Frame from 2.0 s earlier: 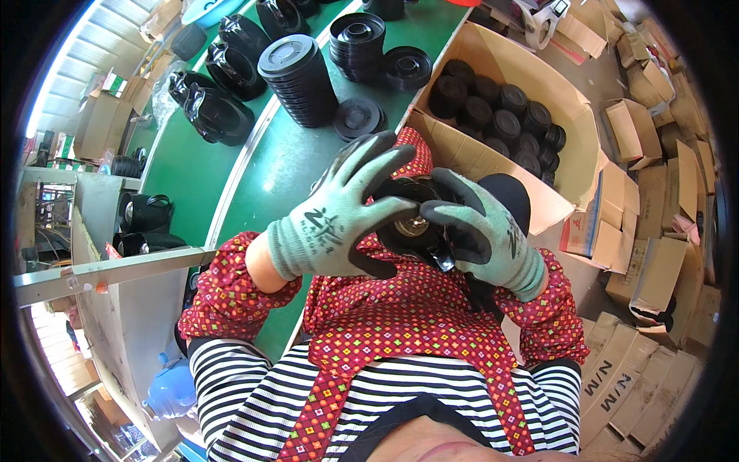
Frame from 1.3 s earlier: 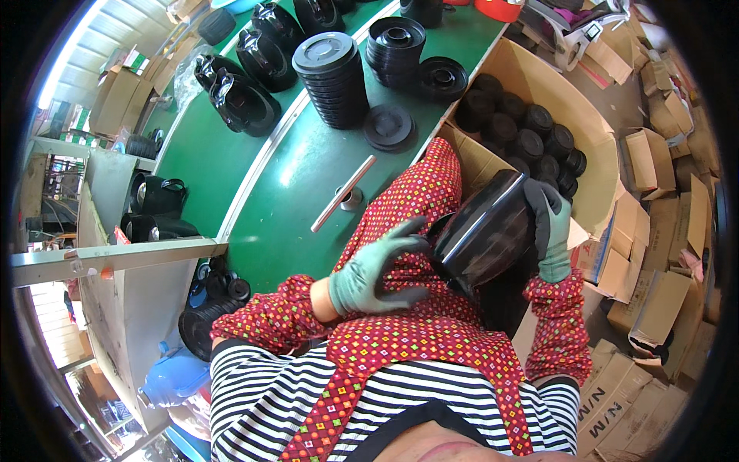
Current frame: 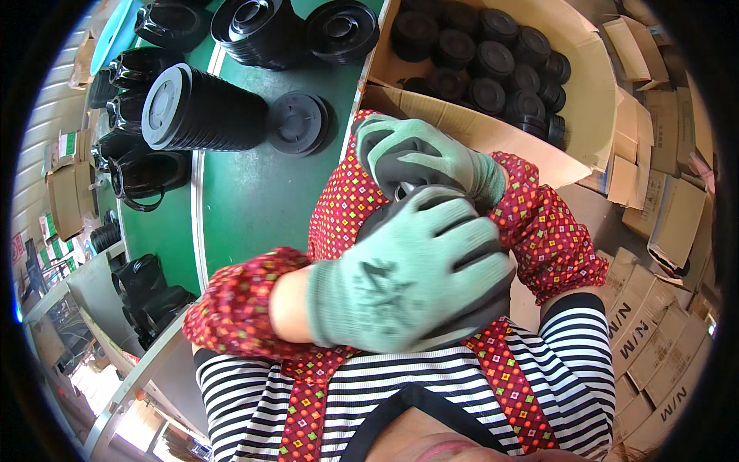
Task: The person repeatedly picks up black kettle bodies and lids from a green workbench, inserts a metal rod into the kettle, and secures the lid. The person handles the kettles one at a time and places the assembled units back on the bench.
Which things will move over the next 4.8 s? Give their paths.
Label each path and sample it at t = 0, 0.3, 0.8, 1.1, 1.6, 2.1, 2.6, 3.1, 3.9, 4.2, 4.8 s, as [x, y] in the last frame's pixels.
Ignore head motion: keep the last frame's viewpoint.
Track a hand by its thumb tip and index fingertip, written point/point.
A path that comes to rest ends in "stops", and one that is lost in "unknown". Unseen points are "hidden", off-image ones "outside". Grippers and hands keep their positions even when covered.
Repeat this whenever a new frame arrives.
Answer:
black kettle body: [404, 225] [404, 225] [404, 225] [404, 225] [404, 225] [404, 225] [419, 252] [206, 238] [135, 175] stops
metal T-handle socket wrench: [406, 192] [416, 218] [423, 219] [438, 233] [418, 227] [415, 177] [289, 195] [235, 265] stops
left hand: [470, 305]/[497, 247] [519, 265]/[517, 229] [309, 342]/[357, 324] [421, 304]/[419, 168] [389, 234]/[408, 193] [370, 183]/[379, 151] [291, 214]/[266, 192] [218, 293]/[222, 270] [129, 203]/[121, 231] [135, 248]/[131, 266] [183, 275]/[170, 276]
right hand: [395, 181]/[373, 168] [392, 213]/[369, 211] [448, 254]/[436, 189] [444, 254]/[427, 189] [439, 256]/[431, 176] [453, 246]/[440, 177] [451, 223]/[455, 180] [300, 165]/[290, 142] [325, 210]/[304, 191] [319, 213]/[301, 193] [211, 256]/[219, 203]

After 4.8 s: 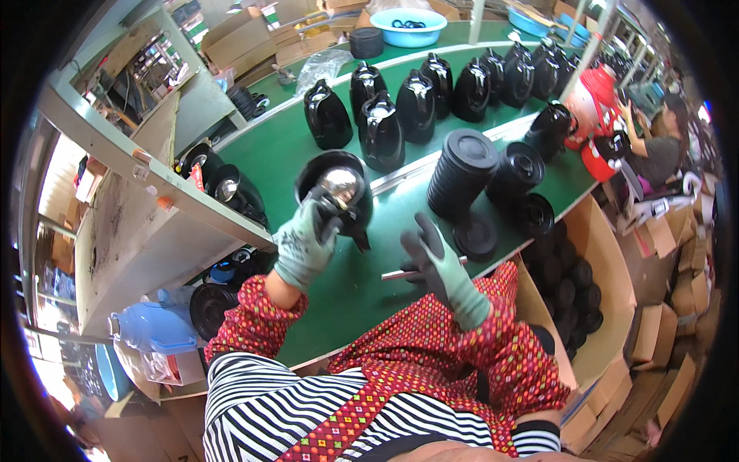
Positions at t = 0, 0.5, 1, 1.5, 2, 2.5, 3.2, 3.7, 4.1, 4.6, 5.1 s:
black kettle body: [336, 194] [463, 297] [420, 328] [395, 290] [456, 313] [496, 330] [504, 340] [504, 340] [510, 347] [514, 336] [489, 321]
round black plastic lid: [475, 236] [475, 236] [475, 236] [477, 234] [513, 322] [534, 351] [527, 365] [540, 370] [541, 374] [553, 360] [514, 337]
left hand: [331, 221]/[328, 208] [377, 262]/[376, 238] [408, 306]/[429, 297] [390, 287]/[411, 282] [435, 305]/[455, 305] [458, 303]/[474, 279] [470, 307]/[479, 275] [462, 321]/[478, 280] [474, 331]/[498, 295] [470, 310]/[485, 284] [477, 293]/[493, 275]
right hand: [403, 244]/[414, 223] [487, 322]/[485, 272] [465, 322]/[436, 272] [464, 247]/[482, 212] [498, 354]/[530, 288] [546, 332]/[528, 307] [558, 326]/[531, 302] [572, 361]/[557, 312] [569, 355]/[541, 313] [550, 378]/[573, 329] [525, 328]/[527, 305]

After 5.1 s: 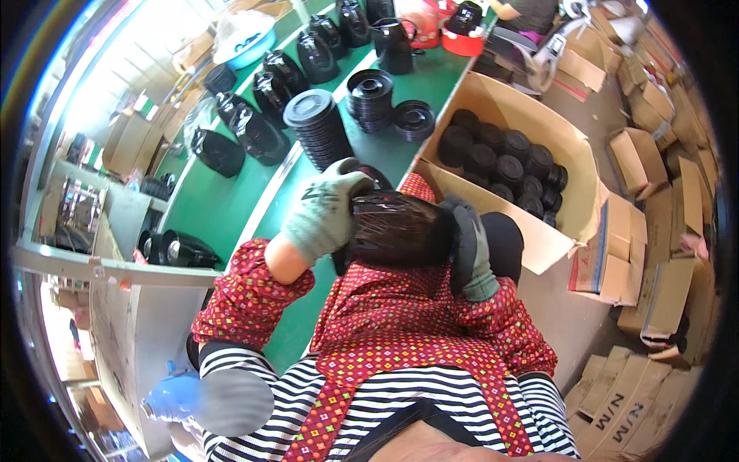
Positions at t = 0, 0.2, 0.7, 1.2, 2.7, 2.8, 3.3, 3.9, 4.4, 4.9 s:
black kettle body: [395, 229] [392, 237] [423, 240] [424, 239] [438, 259] stops
metal T-handle socket wrench: [348, 206] [348, 206] [348, 206] [348, 206] [419, 176] [432, 189] [448, 194] [448, 229] [443, 215] [446, 223]
left hand: [367, 212]/[373, 188] [372, 218]/[380, 174] [385, 271]/[417, 232] [400, 276]/[422, 239] [393, 211]/[404, 168] [416, 203]/[421, 169] [488, 268]/[502, 238] [433, 179]/[448, 180] [425, 228]/[430, 202] [430, 228]/[443, 208]
right hand: [452, 216]/[446, 196] [405, 269]/[408, 196] [435, 284]/[425, 232] [431, 280]/[425, 238] [441, 196]/[427, 160] [439, 188]/[429, 162] [435, 218]/[429, 198] [456, 243]/[457, 207] [437, 238]/[447, 204] [446, 226]/[460, 199]

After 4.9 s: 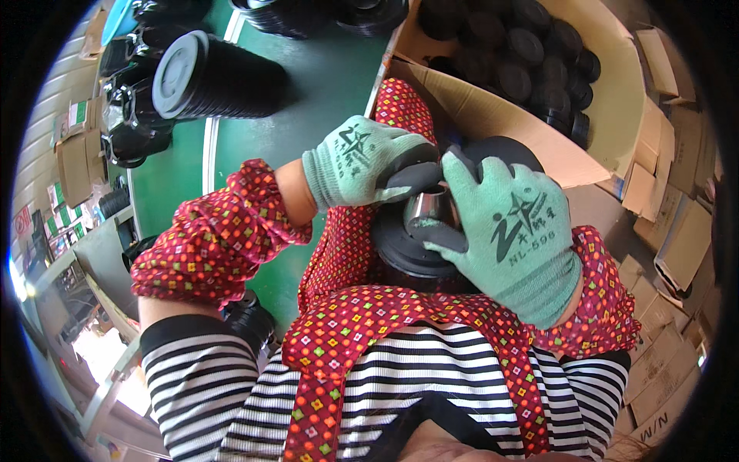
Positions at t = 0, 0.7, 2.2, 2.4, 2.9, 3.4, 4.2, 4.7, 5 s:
black kettle body: [416, 260] [416, 260] [426, 248] [431, 174] [187, 163] [174, 127] stops
black kettle body: [165, 255] [165, 255] [165, 255] [165, 255] [165, 255] [165, 255] [186, 249] [291, 282] [293, 256]
metal T-handle socket wrench: [431, 196] [437, 179] [299, 171] [285, 188] stops
round black plastic lid: [413, 239] [413, 239] [420, 203] hidden hidden hidden hidden hidden hidden
left hand: [409, 190]/[427, 153] [419, 163]/[415, 150] [293, 189]/[284, 184] [326, 224]/[280, 177] [196, 197]/[203, 183] [182, 168]/[157, 188] [247, 249]/[224, 246] [285, 252]/[295, 211] [288, 224]/[295, 182]
right hand: [430, 214]/[452, 157] [428, 201]/[447, 145] [439, 223]/[450, 183] [510, 125]/[486, 98] [340, 165]/[333, 130] [346, 193]/[328, 164] [221, 211]/[253, 163] [346, 277]/[274, 192] [246, 231]/[221, 209]

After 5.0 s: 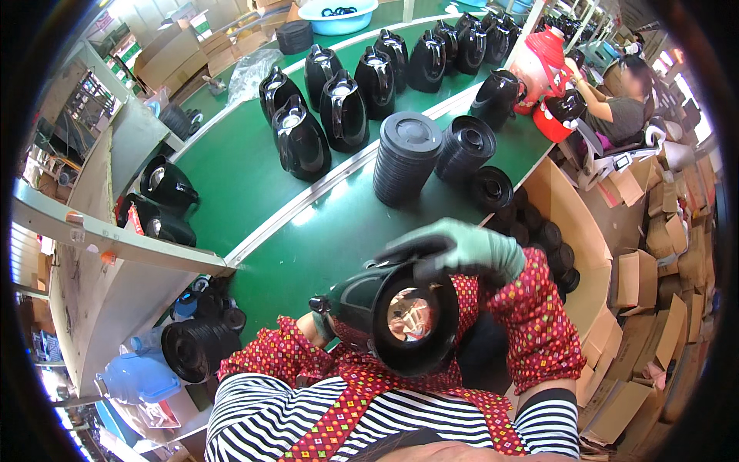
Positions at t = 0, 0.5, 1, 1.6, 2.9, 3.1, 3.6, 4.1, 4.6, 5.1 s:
black kettle body: [390, 314] [350, 269] [418, 295] [465, 325] [488, 351] [500, 349] [475, 352] [489, 357] [457, 321] [482, 341]
round black plastic lid: [411, 134] [397, 133] [482, 290] [516, 327] [526, 355] [549, 364] [533, 369] [544, 374] [507, 344] hidden
left hand: [382, 291]/[402, 268] [354, 265]/[367, 246] [407, 288]/[427, 268] [416, 297]/[421, 267] [448, 321]/[459, 290] [447, 312]/[458, 275] [423, 310]/[432, 274] [439, 319]/[466, 302] [396, 261]/[411, 260] [446, 335]/[492, 273]
right hand: [413, 270]/[381, 242] [384, 157]/[396, 112] [464, 326]/[482, 253] [521, 302]/[493, 288] [546, 306]/[497, 291] [551, 368]/[548, 297] [536, 359]/[536, 308] [489, 405]/[530, 342] [507, 318]/[506, 293] [461, 367]/[492, 322]

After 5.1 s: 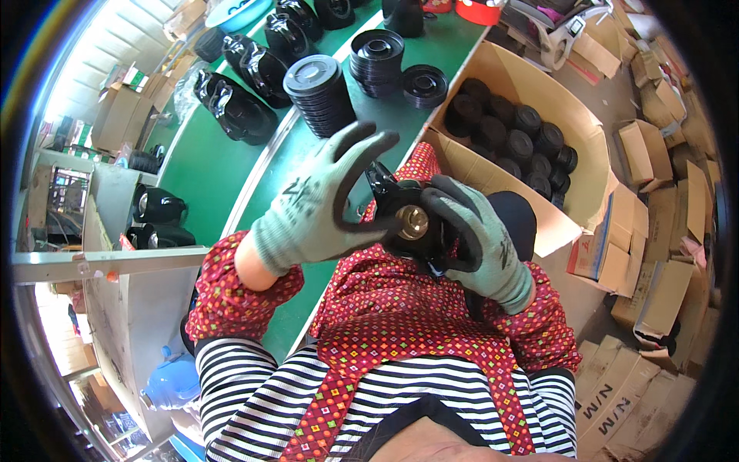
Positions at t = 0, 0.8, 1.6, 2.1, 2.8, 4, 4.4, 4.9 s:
black kettle body: [413, 217] [425, 206] [451, 239] [477, 205] [477, 205] [477, 205] [477, 205] [437, 197]
metal T-handle socket wrench: [357, 194] [357, 194] [337, 191] [462, 152] [475, 189] [465, 174] [384, 148] [329, 192]
round black plastic lid: hidden hidden [450, 210] [457, 196] [457, 196] [457, 196] [457, 196] hidden
left hand: [386, 227]/[397, 143] [410, 256]/[422, 210] [326, 216]/[325, 183] [442, 180]/[450, 130] [448, 239]/[450, 236] [453, 181]/[468, 168] [358, 158]/[359, 149] [369, 246]/[354, 190]
right hand: [430, 264]/[427, 196] [459, 248]/[468, 183] [463, 220]/[457, 200] [449, 164]/[436, 146] [454, 192]/[451, 178] [469, 209]/[482, 169] [472, 227]/[470, 172] [492, 167]/[487, 156]

